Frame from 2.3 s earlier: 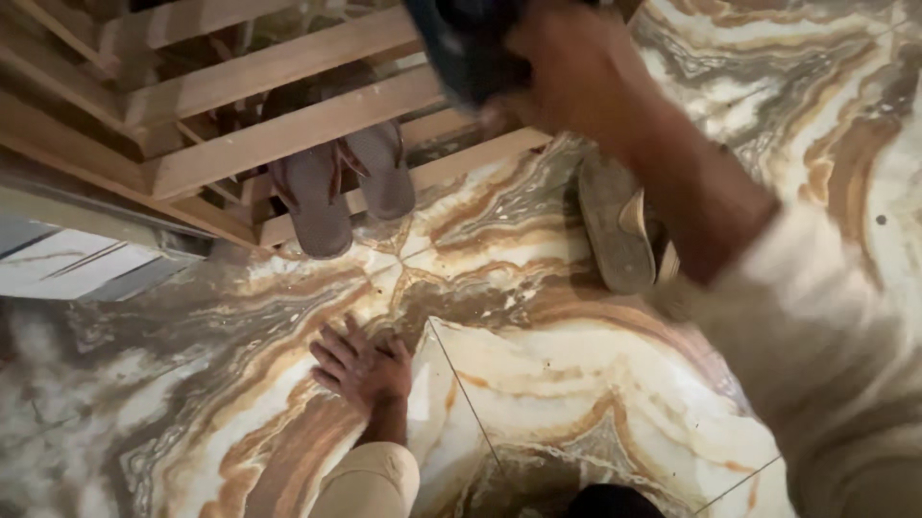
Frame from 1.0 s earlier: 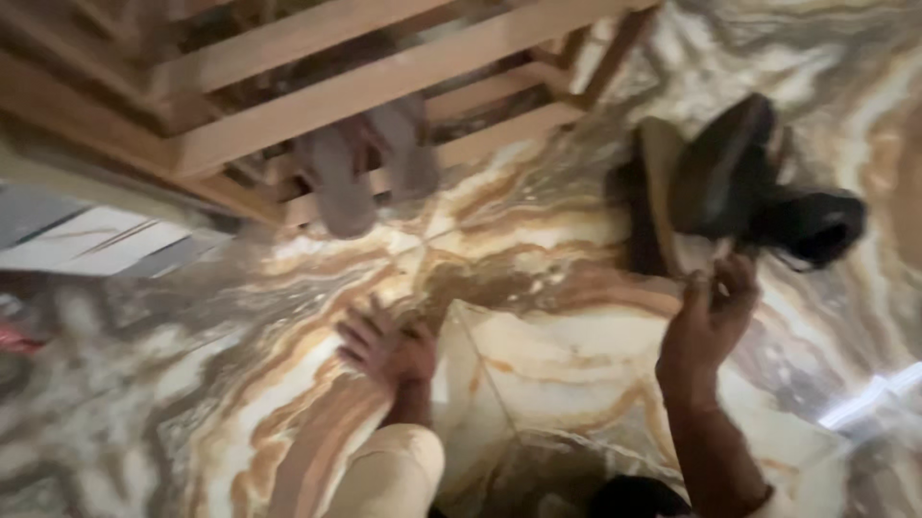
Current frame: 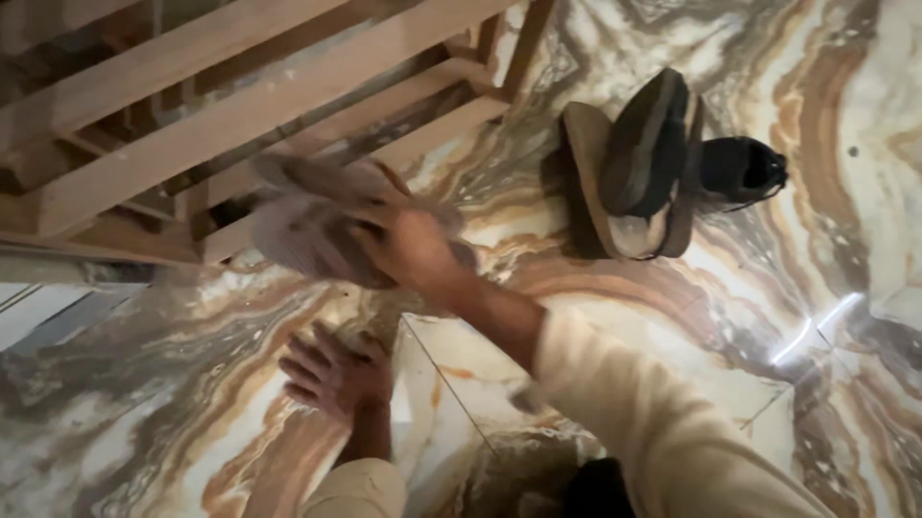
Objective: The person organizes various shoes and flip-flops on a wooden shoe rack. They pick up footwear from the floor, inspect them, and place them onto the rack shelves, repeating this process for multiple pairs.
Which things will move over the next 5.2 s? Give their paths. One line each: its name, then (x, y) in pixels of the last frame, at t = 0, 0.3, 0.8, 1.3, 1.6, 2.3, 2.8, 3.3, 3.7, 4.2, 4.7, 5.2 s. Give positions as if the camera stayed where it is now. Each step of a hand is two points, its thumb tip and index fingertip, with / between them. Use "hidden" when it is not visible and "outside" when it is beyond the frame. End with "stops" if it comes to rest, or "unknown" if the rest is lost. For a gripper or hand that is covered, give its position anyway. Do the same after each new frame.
brown flip-flop: (317, 242) (550, 255) (673, 229) (669, 242) stops
brown flip-flop: (346, 190) (612, 237) (760, 185) (750, 203) stops
left hand: (363, 333)/(314, 321) (360, 332)/(310, 316) (356, 329)/(309, 311) (350, 329)/(302, 312) (342, 331)/(300, 314) (345, 334)/(303, 315) (344, 335)/(303, 318) (345, 337)/(303, 319) stops
right hand: (357, 231)/(350, 208) (594, 261)/(596, 245) (694, 269)/(714, 258) (645, 326)/(691, 308) (648, 329)/(700, 317) (645, 330)/(698, 316) stops

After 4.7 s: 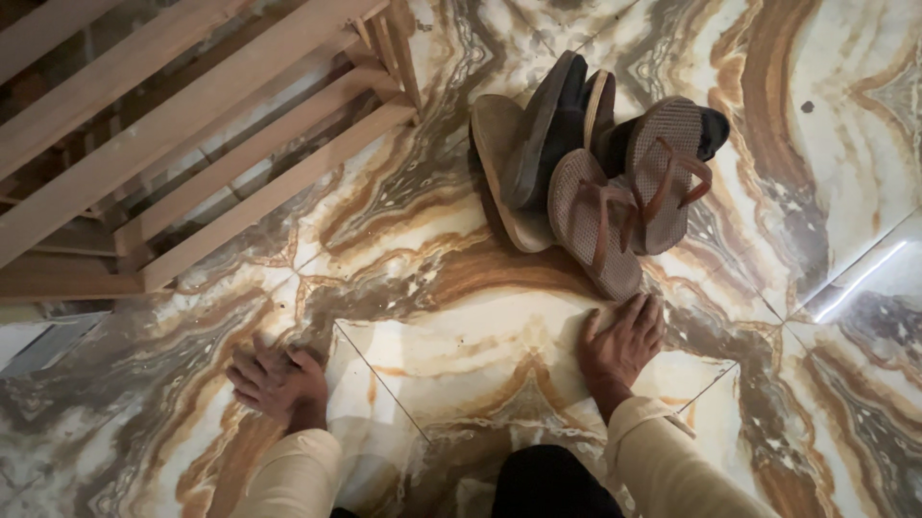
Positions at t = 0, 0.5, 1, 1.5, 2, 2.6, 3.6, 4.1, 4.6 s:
brown flip-flop: (594, 223) (594, 223) (594, 223) (599, 244) (551, 289) (160, 259) (148, 258) stops
brown flip-flop: (666, 174) (666, 174) (666, 174) (666, 174) (666, 174) (666, 174) (666, 174) (694, 178) (701, 187)
left hand: (294, 347)/(252, 332) (292, 349)/(248, 335) (293, 356)/(250, 345) (293, 368)/(247, 358) (293, 369)/(249, 360) (291, 369)/(248, 359) (307, 368)/(266, 355) (303, 355)/(260, 343) (302, 366)/(258, 352)
right hand: (594, 313)/(648, 293) (589, 314)/(641, 294) (598, 309)/(654, 289) (596, 295)/(624, 289) (541, 348)/(560, 321) (182, 319)/(196, 262) (205, 321)/(219, 271) (639, 240)/(670, 244) (703, 215)/(708, 208)

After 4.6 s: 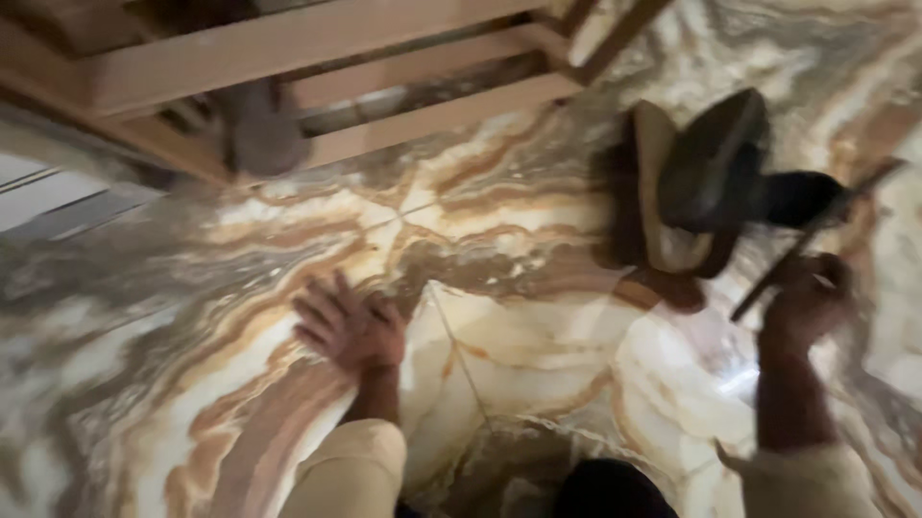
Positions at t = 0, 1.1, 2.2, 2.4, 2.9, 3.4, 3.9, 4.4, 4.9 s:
brown flip-flop: (814, 237) (357, 138) (314, 110) (327, 110) (310, 108) stops
black lace-up shoe: (713, 161) (713, 161) (713, 161) (713, 161) (713, 161) (707, 156) (538, 178) (457, 158) (436, 156)
left hand: (380, 296)/(336, 268) (363, 304)/(315, 279) (364, 304)/(317, 281) (370, 304)/(321, 278) (362, 300)/(317, 276) (367, 298)/(320, 273) (361, 301)/(314, 275) (355, 303)/(309, 279) (353, 305)/(308, 278)
right hand: (809, 262)/(812, 258) (338, 139)/(337, 107) (307, 173)/(312, 121) (309, 167)/(314, 114) (570, 215)/(601, 182) (704, 212)/(680, 211) (504, 260)/(525, 251) (461, 274)/(469, 261) (461, 264)/(466, 252)

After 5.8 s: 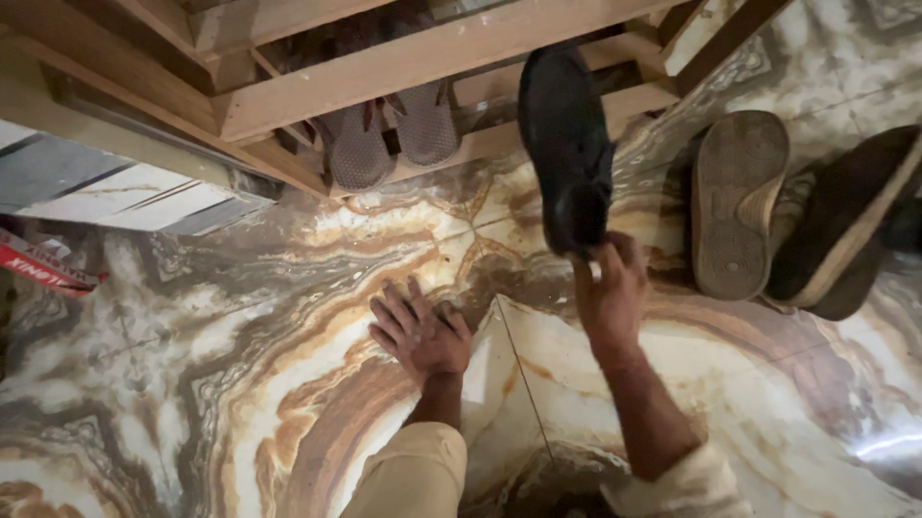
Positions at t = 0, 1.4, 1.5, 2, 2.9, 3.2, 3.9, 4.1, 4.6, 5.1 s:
black lace-up shoe: (566, 148) (636, 62) stops
black lace-up shoe: (905, 227) outside outside (586, 197) (546, 134) (529, 104) (540, 76) stops
brown slip-on shoe: (738, 204) (738, 204) (738, 204) (738, 204) (738, 204) (738, 204) (738, 204) (738, 204) (701, 202) (663, 222)
right hand: (579, 252)/(588, 246) (903, 232)/(917, 229) (850, 240)/(884, 244) (586, 317)/(589, 315) (559, 222)/(574, 213) (545, 153)/(552, 121) (742, 255)/(781, 241) (786, 290)/(759, 285) (673, 261)/(683, 256) (638, 302)/(677, 275)

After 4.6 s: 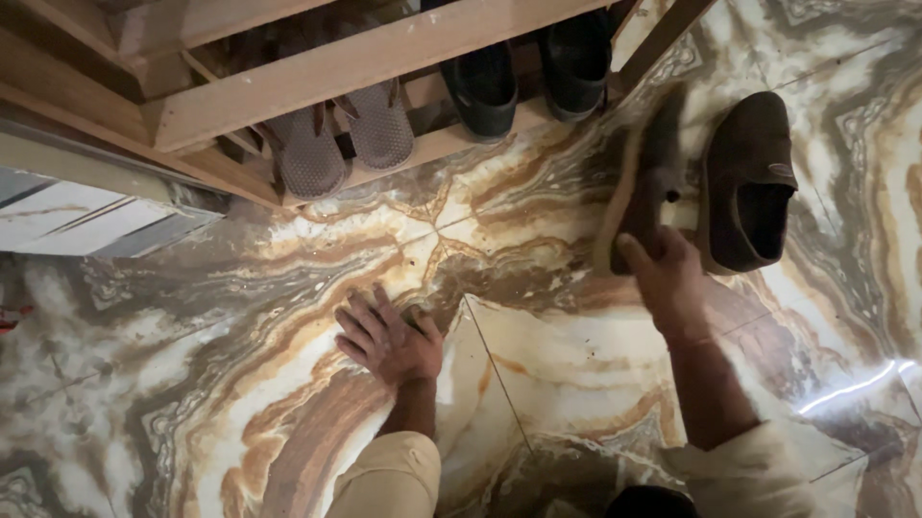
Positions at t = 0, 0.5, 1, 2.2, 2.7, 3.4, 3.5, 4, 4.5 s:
brown slip-on shoe: (645, 180) (614, 202) (604, 211) outside outside stops
brown slip-on shoe: (749, 181) (749, 181) (749, 181) (749, 181) (740, 176) (734, 172) (720, 178) (640, 164) (626, 151)
right hand: (628, 241)/(638, 236) (599, 283)/(633, 254) (606, 304)/(627, 308) outside (711, 27)/outside (700, 253)/(720, 248) (688, 261)/(709, 249) (625, 283)/(642, 289) (620, 287)/(657, 265)

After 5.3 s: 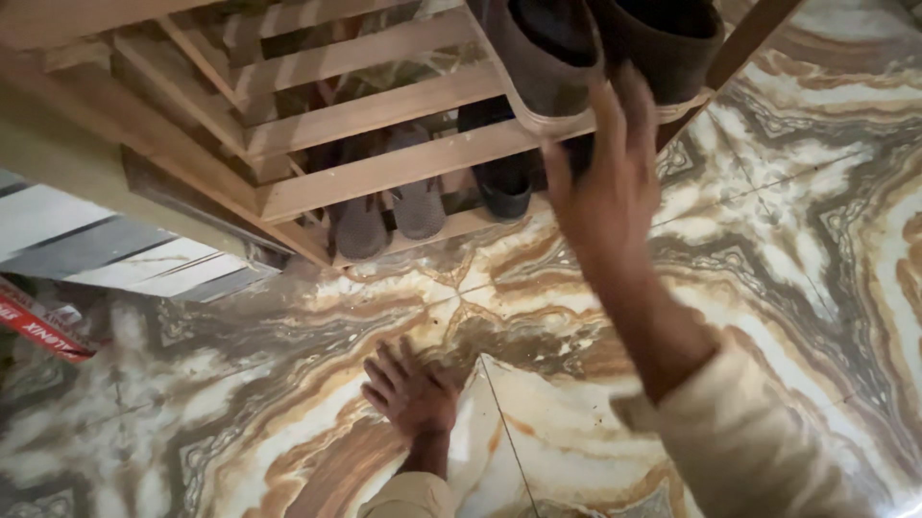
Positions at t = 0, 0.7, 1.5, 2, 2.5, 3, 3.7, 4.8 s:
brown flip-flop: (359, 223) (359, 223) (353, 214) (633, 348) (767, 281) stops
brown flip-flop: (416, 201) (416, 201) (411, 223) (709, 313) outside stops
black lace-up shoe: (583, 151) (583, 151) (583, 151) (583, 151) (583, 151) (618, 166) (744, 309) (873, 338)
black lace-up shoe: (500, 173) (500, 173) (500, 173) (500, 173) (500, 173) (512, 159) (646, 259) (797, 314)
brown slip-on shoe: (663, 43) (663, 43) (663, 43) (663, 43) (663, 43) (663, 43) (663, 43) (711, 108)
brown slip-on shoe: (540, 58) (544, 101) (544, 101) (544, 101) (544, 101) (544, 101) (544, 101) (547, 51)
left hand: (434, 363)/(400, 337) (433, 364)/(398, 340) (383, 184)/(372, 174) (597, 332)/(604, 316) (661, 257)/(652, 210) (582, 214)/(580, 163) (670, 359)/(671, 355) (666, 154)/(658, 93)
right hand: (544, 153)/(597, 99) (543, 399)/(555, 363) (547, 408)/(564, 367) (540, 412)/(558, 371) (551, 406)/(568, 370) (557, 406)/(573, 367) (547, 407)/(559, 370) (561, 401)/(575, 363)

